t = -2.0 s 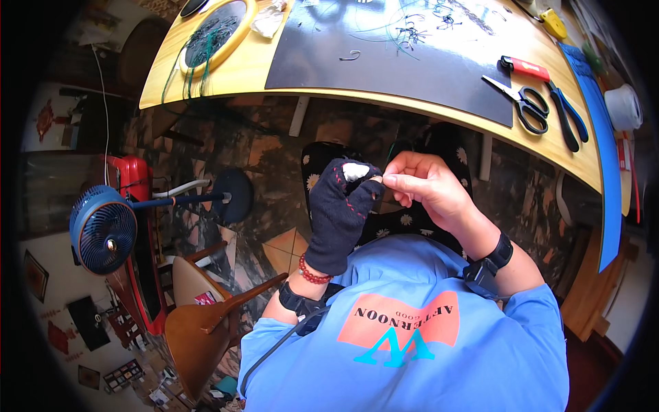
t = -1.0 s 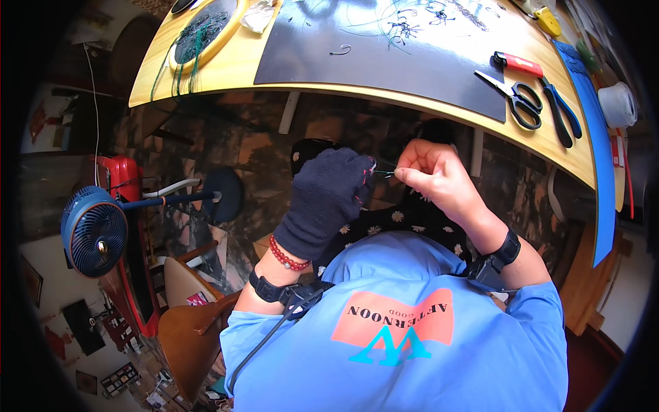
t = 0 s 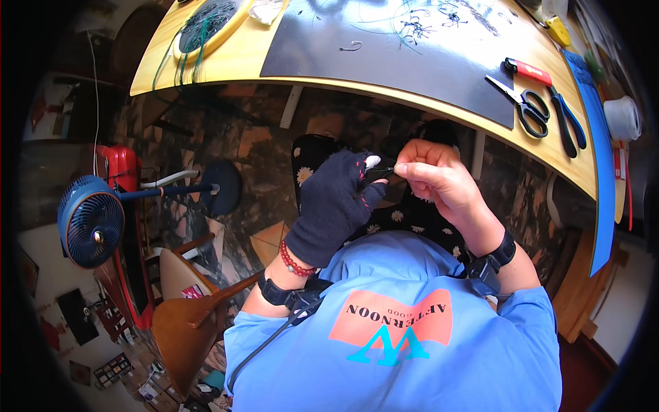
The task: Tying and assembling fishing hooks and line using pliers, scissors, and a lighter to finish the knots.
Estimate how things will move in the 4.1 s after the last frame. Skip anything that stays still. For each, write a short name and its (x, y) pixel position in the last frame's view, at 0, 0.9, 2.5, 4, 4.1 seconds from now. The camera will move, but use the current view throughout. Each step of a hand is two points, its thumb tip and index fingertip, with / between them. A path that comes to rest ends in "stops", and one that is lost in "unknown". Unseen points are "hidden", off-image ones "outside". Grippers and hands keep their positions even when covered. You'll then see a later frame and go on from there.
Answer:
left hand: (382, 185)/(373, 159) (383, 185)/(382, 170) (392, 194)/(383, 173) (364, 171)/(381, 180) (364, 172)/(382, 176)

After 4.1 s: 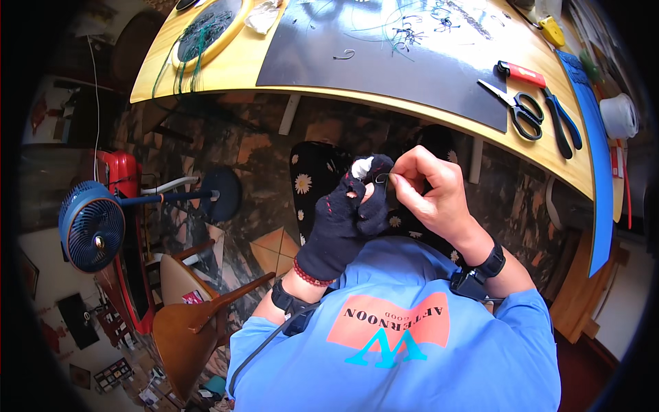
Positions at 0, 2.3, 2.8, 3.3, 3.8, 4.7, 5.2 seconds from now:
left hand: (359, 179)/(378, 182) (358, 175)/(371, 165) (350, 174)/(368, 152) (370, 195)/(374, 184) (316, 166)/(348, 179) (364, 194)/(363, 168) (359, 195)/(357, 172)

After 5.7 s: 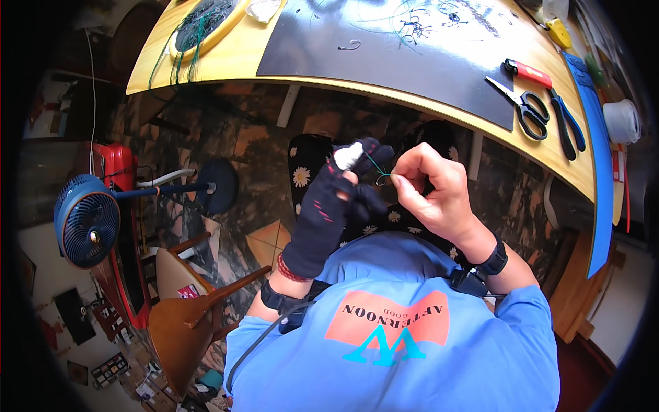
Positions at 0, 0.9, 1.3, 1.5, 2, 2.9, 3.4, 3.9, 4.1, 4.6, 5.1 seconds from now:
fishing hook with green line: (382, 177) (381, 179) (387, 180) (387, 181) (354, 162) (370, 164) (374, 166) (375, 176) stops
left hand: (359, 178)/(370, 156) (355, 173)/(363, 148) (381, 187)/(378, 150) (381, 188)/(377, 153) (344, 166)/(324, 147) (364, 169)/(347, 144) (369, 174)/(352, 149) (363, 170)/(358, 149) (359, 174)/(363, 166) (362, 167)/(366, 163) (366, 175)/(364, 175)
right hand: (396, 179)/(405, 177) (400, 183)/(404, 178) (403, 187)/(407, 181) (400, 186)/(405, 181) (424, 166)/(430, 163) (386, 172)/(382, 162) (386, 170)/(385, 166) (389, 175)/(391, 173) (390, 173)/(391, 172) (392, 170)/(393, 166) (390, 184)/(387, 185)

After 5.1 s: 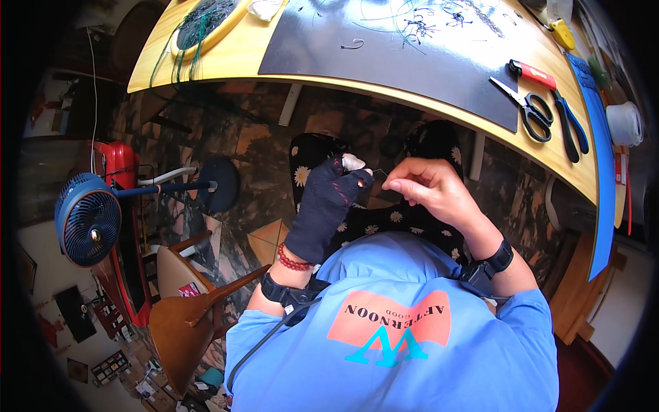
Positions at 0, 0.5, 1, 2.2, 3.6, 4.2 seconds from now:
left hand: (368, 175)/(367, 175) (373, 181)/(373, 178) (379, 185)/(376, 183) (375, 185)/(373, 173) (370, 168)/(376, 168) (368, 170)/(366, 175)
right hand: (393, 184)/(390, 185) (408, 152)/(398, 160) (409, 149)/(401, 155) (384, 169)/(385, 171) (394, 173)/(398, 170) (470, 152)/(471, 150)

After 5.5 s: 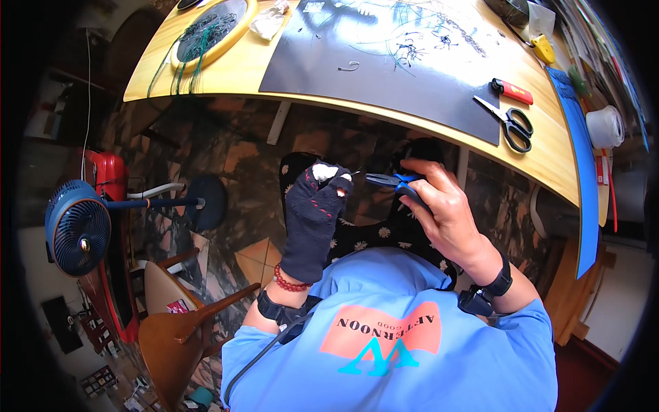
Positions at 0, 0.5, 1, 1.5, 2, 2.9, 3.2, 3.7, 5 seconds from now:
fishing hook with green line: (357, 173) (362, 172) (361, 169) (366, 162) (378, 164) (378, 173) (376, 179) (371, 188) (342, 191)
blue and black pliers: (403, 184) (401, 181) (395, 183) (400, 179) (407, 176) (405, 182) (404, 187) (397, 194) (387, 195)
left hand: (346, 183)/(343, 177) (353, 179)/(349, 179) (357, 181)/(351, 179) (348, 171)/(355, 164) (346, 182)/(355, 181) (346, 186)/(358, 194) (375, 196)/(378, 205) (372, 218)/(372, 223) (313, 182)/(311, 221)
right hand: (406, 203)/(409, 188) (407, 195)/(411, 182) (395, 197)/(409, 190) (397, 192)/(415, 187) (404, 188)/(419, 185) (401, 193)/(414, 194) (401, 197)/(419, 199) (392, 205)/(407, 206) (395, 207)/(401, 197)

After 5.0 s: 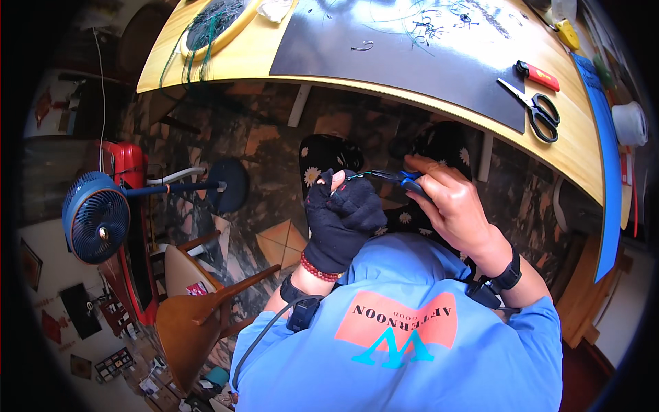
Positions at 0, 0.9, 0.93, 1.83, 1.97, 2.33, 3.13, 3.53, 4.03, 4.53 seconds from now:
fishing hook with green line: (360, 175) (365, 172) (366, 172) (381, 172) (381, 172) (391, 171) (388, 169) (383, 158) (394, 154) (390, 153)
blue and black pliers: (408, 180) (404, 181) (404, 181) (418, 186) (417, 185) (429, 185) (490, 175) (581, 135) hidden hidden
left hand: (330, 166)/(328, 206) (338, 165)/(332, 208) (338, 165)/(332, 207) (345, 169)/(334, 208) (345, 169)/(335, 209) (357, 178)/(357, 208) (374, 184)/(375, 183) (370, 171)/(370, 173) (375, 164)/(381, 169) (372, 165)/(379, 173)
right hand: (416, 194)/(421, 184) (408, 197)/(421, 190) (407, 197)/(422, 191) (414, 198)/(432, 195) (413, 198)/(430, 195) (424, 196)/(441, 195) (495, 190)/(500, 187) (581, 146)/(590, 148) (542, 114)/(544, 98) (550, 121)/(542, 93)

